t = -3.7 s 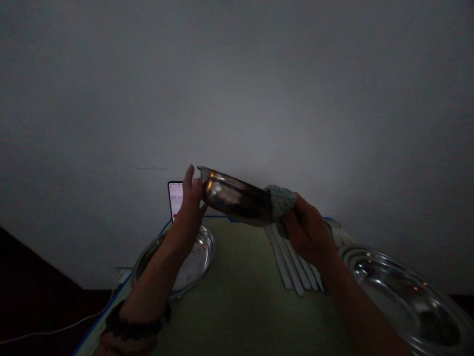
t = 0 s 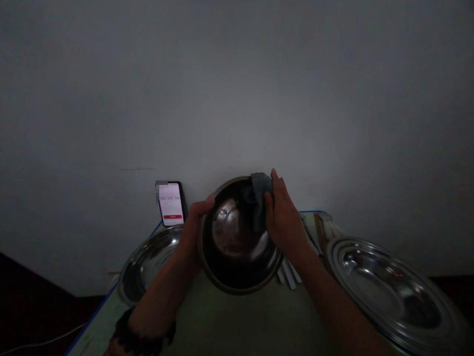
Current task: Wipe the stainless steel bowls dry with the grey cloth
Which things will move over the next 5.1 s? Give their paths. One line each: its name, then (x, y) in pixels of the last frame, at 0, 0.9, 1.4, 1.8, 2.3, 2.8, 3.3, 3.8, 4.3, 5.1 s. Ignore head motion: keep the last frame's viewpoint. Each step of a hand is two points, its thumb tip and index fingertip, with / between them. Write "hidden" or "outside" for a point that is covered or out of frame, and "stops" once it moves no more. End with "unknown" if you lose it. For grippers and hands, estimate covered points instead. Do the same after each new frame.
small stainless steel bowl: (241, 235) (255, 244) (263, 225) (237, 213) (226, 209) (245, 224) (224, 204) (239, 233) (229, 243) (231, 237)
grey cloth: (260, 198) (267, 195) (238, 214) (209, 233) (249, 209) (222, 228) (231, 213) (278, 186) (242, 210) (247, 217)
left hand: (214, 201)/(223, 204) (234, 200)/(245, 214) (243, 209)/(243, 191) (201, 187)/(209, 197) (199, 189)/(210, 180) (219, 197)/(230, 191) (199, 186)/(214, 187) (210, 195)/(211, 218) (226, 206)/(230, 222) (225, 206)/(224, 223)
right hand: (265, 194)/(270, 171) (278, 187)/(263, 185) unknown

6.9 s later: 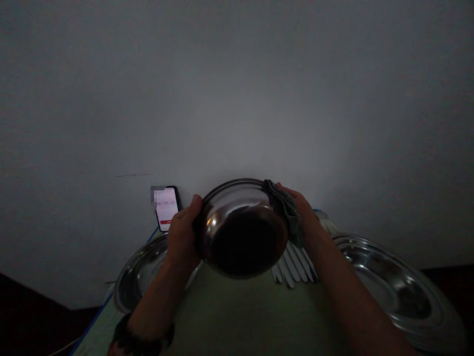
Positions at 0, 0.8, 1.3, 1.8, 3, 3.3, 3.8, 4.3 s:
small stainless steel bowl: (242, 228) (237, 246) (241, 265) (236, 260) (231, 196) (234, 216) (228, 215) (227, 188)
grey cloth: (286, 209) (271, 226) (262, 244) (264, 239) (267, 197) (264, 204) (253, 205) hidden
left hand: (204, 196)/(207, 216) (210, 204)/(208, 227) (237, 224)/(236, 244) (224, 215)/(223, 238) (200, 185)/(206, 193) (214, 188)/(214, 199) (221, 188)/(218, 206) (210, 207)/(198, 198)
right hand: (272, 185)/(260, 196) (257, 203)/(255, 215) (242, 220)/(253, 236) (245, 214)/(247, 225) (263, 175)/(255, 183) (255, 181)/(252, 192) (246, 185)/(248, 200) unknown

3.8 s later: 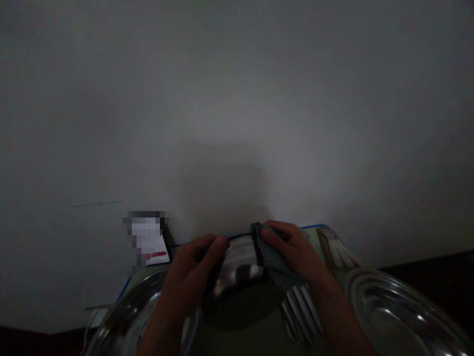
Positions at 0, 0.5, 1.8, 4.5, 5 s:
small stainless steel bowl: (240, 279) (231, 222) (235, 233) (238, 239) (234, 229)
grey cloth: (273, 259) hidden (284, 244) (286, 233) (274, 230)
left hand: (227, 236)/(223, 258) (210, 255)/(193, 243) (191, 226)/(195, 230) (188, 219)/(198, 233) (187, 225)/(211, 236)

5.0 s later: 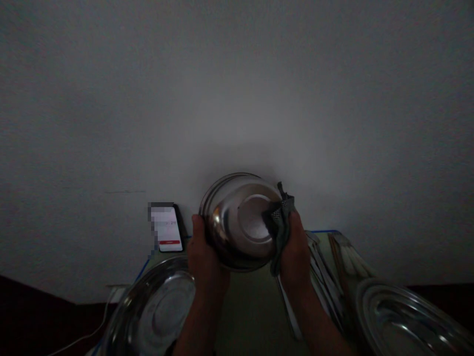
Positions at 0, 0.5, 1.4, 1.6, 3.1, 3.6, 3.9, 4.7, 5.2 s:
small stainless steel bowl: (241, 222) (238, 223) (253, 266) (250, 257) (251, 247) (252, 243) (251, 254) (238, 237) (231, 235)
grey cloth: (280, 225) (252, 226) (262, 249) (277, 236) (275, 228) (286, 229) (278, 229) (274, 225) (253, 241)
left hand: (200, 213)/(220, 226) (215, 210)/(232, 219) (247, 233)/(243, 251) (230, 226)/(226, 243) (233, 234)/(225, 265) (220, 230)/(206, 265) (234, 236)/(219, 268) (201, 216)/(219, 218) (201, 223)/(209, 221)
right hand: (290, 216)/(285, 200) (252, 246)/(256, 206) (257, 240)/(241, 212) (280, 219)/(262, 198) (264, 249)/(253, 217) (288, 228)/(286, 201) (264, 242)/(261, 213) (279, 241)/(271, 203) (234, 280)/(229, 229)

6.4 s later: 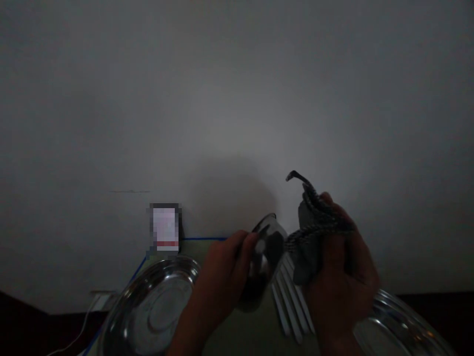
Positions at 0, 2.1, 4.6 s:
small stainless steel bowl: (261, 262) (226, 222) (253, 238)
grey cloth: (314, 233) (260, 229) (258, 229)
left hand: (256, 235)/(254, 260) (203, 222)/(198, 221) (226, 214)/(242, 225)
right hand: (309, 232)/(312, 203) (266, 236)/(276, 204) (257, 240)/(245, 225)

